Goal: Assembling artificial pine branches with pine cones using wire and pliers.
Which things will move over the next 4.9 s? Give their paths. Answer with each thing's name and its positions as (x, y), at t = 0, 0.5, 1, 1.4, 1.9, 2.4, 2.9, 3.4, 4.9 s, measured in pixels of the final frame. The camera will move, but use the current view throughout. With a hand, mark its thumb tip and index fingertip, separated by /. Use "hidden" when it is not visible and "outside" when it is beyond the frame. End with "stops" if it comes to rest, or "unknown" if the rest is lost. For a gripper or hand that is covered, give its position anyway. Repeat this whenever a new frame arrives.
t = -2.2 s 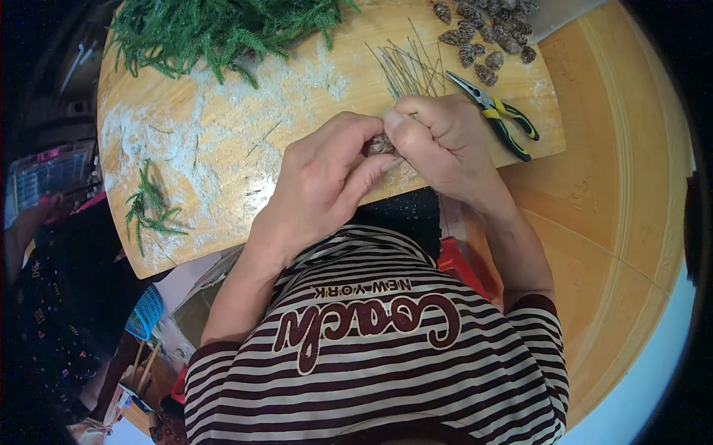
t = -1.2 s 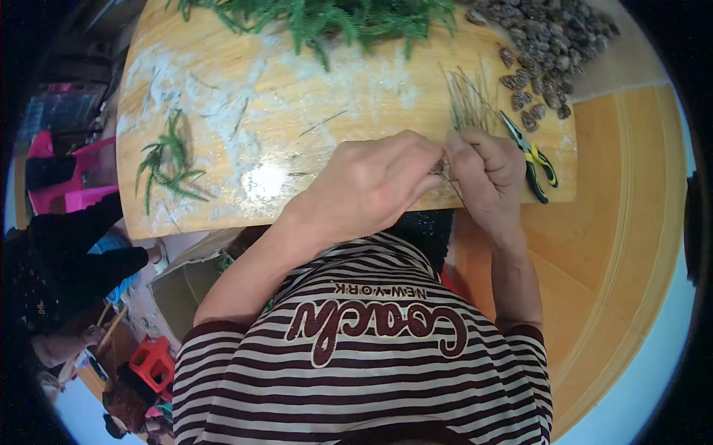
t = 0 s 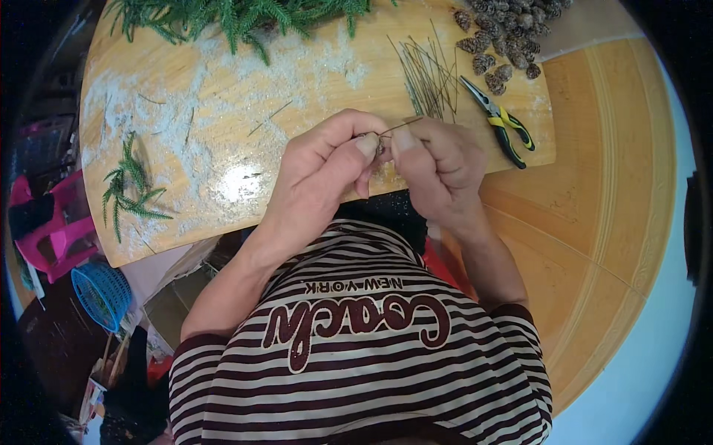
small brown pine cone: (377, 147) (355, 143) (358, 160) (365, 163) (394, 161) (405, 165) (371, 131) (394, 126) (421, 137)
thin binding wire: (393, 128) (373, 113) (382, 129) (391, 136) (402, 145) (411, 154) (396, 123) (401, 106) (416, 124)
left hand: (367, 138)/(390, 144) (345, 121)/(362, 119) (353, 138)/(368, 133) (360, 144)/(372, 139) (399, 165)/(405, 159) (404, 184)/(409, 172) (379, 143)/(375, 127) (389, 159)/(388, 116) outside
right hand: (391, 139)/(396, 156) (383, 137)/(379, 127) (384, 157)/(376, 143) (408, 166)/(394, 151) (423, 166)/(429, 159) (428, 158)/(433, 156) (428, 149)/(427, 154) (393, 139)/(391, 109) (417, 150)/(407, 129)

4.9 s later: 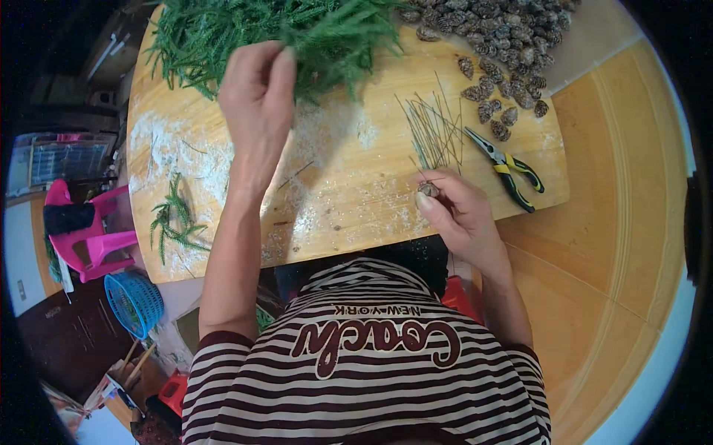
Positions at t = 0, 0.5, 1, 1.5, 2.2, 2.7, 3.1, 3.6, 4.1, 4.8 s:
small brown pine cone: (428, 190) (391, 142) (386, 150) (389, 151) (361, 184) (374, 184) (372, 180) (376, 186) (375, 188) (363, 212)
thin binding wire: (423, 178) (402, 120) (398, 128) (394, 135) (352, 173) (358, 169) (357, 166) (355, 163) (353, 160) (358, 178)
green artificial pine sprig: (325, 53) (307, 138) (340, 166) (347, 153) (336, 148) (336, 148) (356, 159) (359, 172) (369, 170) (367, 201)
left hand: (294, 51)/(287, 43) (253, 93)/(261, 100) (285, 117)/(277, 105) (334, 178)/(336, 159) (319, 169)/(312, 158) (324, 174)/(319, 161) (339, 188)/(340, 173) (356, 193)/(350, 176) (363, 185)/(358, 179) (357, 205)/(354, 196)
right hand: (423, 202)/(416, 183) (395, 151)/(377, 130) (376, 159)/(366, 157) (395, 152)/(375, 145) (352, 198)/(352, 172) (363, 199)/(367, 177) (366, 192)/(369, 158) (369, 195)/(367, 162) (370, 194)/(373, 161) (375, 179)/(373, 175)

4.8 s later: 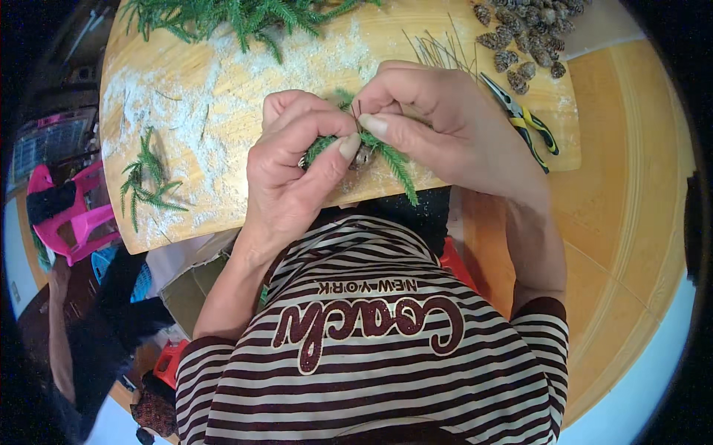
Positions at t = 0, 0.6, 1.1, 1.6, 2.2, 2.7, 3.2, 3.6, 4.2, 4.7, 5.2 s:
small brown pine cone: (362, 156) (344, 192) (358, 187) (360, 194) (362, 203) (351, 202) (358, 197) (365, 193) (356, 196) (348, 199) (373, 231)
thin binding wire: (358, 115) (357, 138) (356, 159) (365, 170) (375, 183) hidden hidden hidden hidden (373, 151) (403, 200)
green artificial pine sprig: (368, 142) (362, 181) (366, 181) (363, 156) (370, 191) (368, 190) (378, 194) (392, 182) (392, 197) (369, 185) (399, 225)
left hand: (355, 147)/(352, 136) (346, 164)/(355, 151) (360, 178)/(354, 160) (352, 170)/(351, 157) (366, 200)/(369, 180) (354, 195)/(353, 172) (378, 215)/(374, 187) (374, 178)/(374, 155) (386, 201)/(384, 184) (353, 181)/(356, 166) (382, 205)/(393, 195)
right hand: (379, 115)/(375, 111) (368, 160)/(369, 147) (382, 161)/(387, 146) (394, 165)/(396, 146) (409, 194)/(414, 177) (408, 186)/(401, 169) (407, 196)/(407, 187) (437, 171)/(431, 148) (436, 201)/(441, 197) (433, 142)/(428, 134) (433, 195)/(430, 180)

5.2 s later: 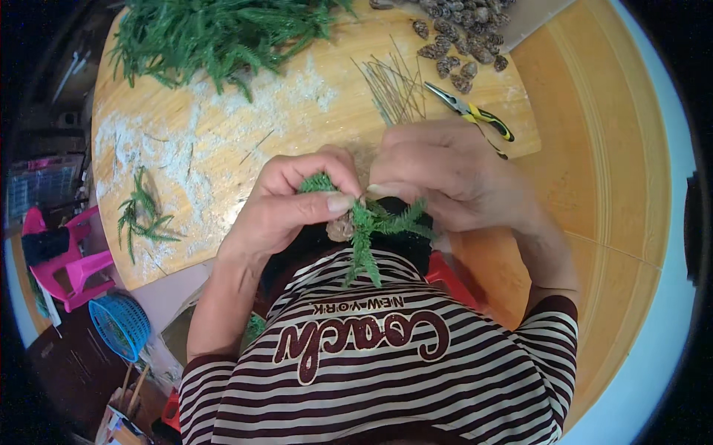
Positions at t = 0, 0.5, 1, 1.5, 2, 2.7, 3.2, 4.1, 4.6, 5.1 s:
small brown pine cone: (341, 227) (329, 159) (308, 160) (311, 146) (318, 147) (323, 155) (319, 155) (304, 164) stops
thin binding wire: (362, 196) (341, 115) (317, 112) (312, 99) (321, 103) (327, 110) hidden hidden (320, 126) (313, 123)
green artificial pine sprig: (362, 218) (360, 110) (317, 120) (331, 101) (327, 103) (331, 111) (327, 120) (306, 121) (313, 108) (310, 107)
yellow and black pliers: (471, 113) (467, 114) (470, 117) (470, 113) (474, 145) (405, 145) (399, 139) (384, 142) (406, 136) (399, 143)
left hand: (344, 202)/(354, 194) (329, 133)/(333, 121) (307, 126)/(309, 120) (305, 117)/(308, 116) (315, 118)/(319, 114) (315, 122)/(320, 119) (314, 119)/(320, 114) (302, 127)/(306, 120) (310, 133)/(315, 124) (307, 131)/(302, 128)
right hand: (388, 188)/(382, 174) (481, 145)/(487, 118) (477, 146)/(484, 124) (487, 141)/(489, 126) (483, 182)/(481, 156) (443, 200)/(429, 176) (438, 179)/(424, 153) (429, 184)/(413, 162) (445, 200)/(420, 166) (458, 206)/(415, 173)

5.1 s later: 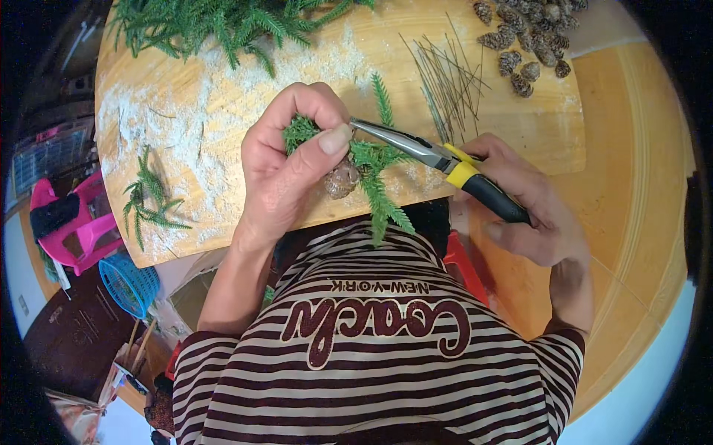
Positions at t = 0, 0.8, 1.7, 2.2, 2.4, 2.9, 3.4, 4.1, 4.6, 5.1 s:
small brown pine cone: (340, 179) (341, 175) (142, 205) hidden hidden hidden hidden hidden hidden hidden
green artificial pine sprig: (367, 160) (365, 162) (137, 197) (145, 179) (143, 188) stops
yellow and black pliers: (455, 167) (450, 175) (470, 171) (541, 137) (535, 116) (544, 133) stops
plastic-wrapped wire bundle: hidden hidden hidden (85, 297) (85, 297) (85, 297) (172, 84) (176, 75) (364, 75) (532, 82)
left hand: (344, 136)/(337, 130) (335, 150)/(334, 134) (134, 220)/(123, 224) (158, 194)/(141, 189) (171, 203)/(154, 192) (233, 212)/(228, 198) (157, 101)/(148, 92) (169, 95)/(155, 87) (357, 53)/(354, 59) (483, 48)/(472, 61)
right hand: (499, 240)/(460, 191) (491, 246)/(461, 210) (477, 233)/(467, 199) (541, 163)/(546, 156) (540, 142)/(547, 132) (479, 133)/(482, 119) (419, 163)/(422, 160) (432, 175)/(435, 168) (441, 140)/(434, 136) (510, 112)/(494, 96)

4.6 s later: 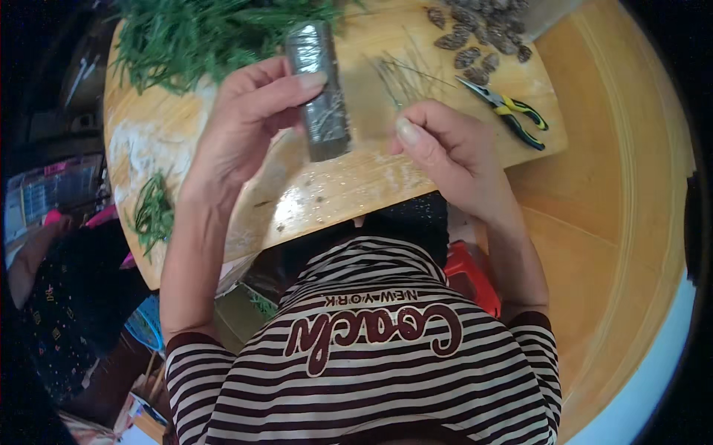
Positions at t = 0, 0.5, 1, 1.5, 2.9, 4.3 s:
plastic-wrapped wire bundle: (319, 91) (462, 64) (486, 91) (484, 108) (439, 22) (439, 22)
left hand: (319, 76)/(319, 81) (431, 50)/(426, 65) (469, 85)/(463, 97) (465, 118)/(471, 126) (317, 54)/(386, 41) (351, 124)/(351, 112)
right hand: (402, 137)/(399, 136) (467, 102)/(453, 92) (484, 140)/(488, 120) (482, 153)/(485, 134) (326, 120)/(315, 46) (399, 66)/(401, 65)

